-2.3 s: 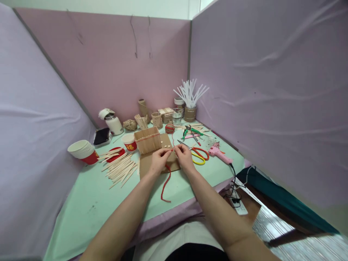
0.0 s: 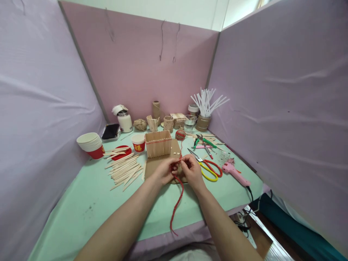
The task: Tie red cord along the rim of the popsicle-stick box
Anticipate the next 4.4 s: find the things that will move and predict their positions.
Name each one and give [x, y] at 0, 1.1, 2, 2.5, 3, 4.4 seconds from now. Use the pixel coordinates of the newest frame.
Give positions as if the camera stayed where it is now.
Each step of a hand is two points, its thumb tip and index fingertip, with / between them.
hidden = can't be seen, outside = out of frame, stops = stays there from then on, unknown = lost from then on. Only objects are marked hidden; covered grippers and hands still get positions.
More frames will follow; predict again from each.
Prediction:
left hand: [180, 160]/[179, 164] [182, 159]/[181, 164] [183, 161]/[183, 164] [182, 161]/[183, 164] [182, 160]/[183, 163] [183, 162]/[186, 163]

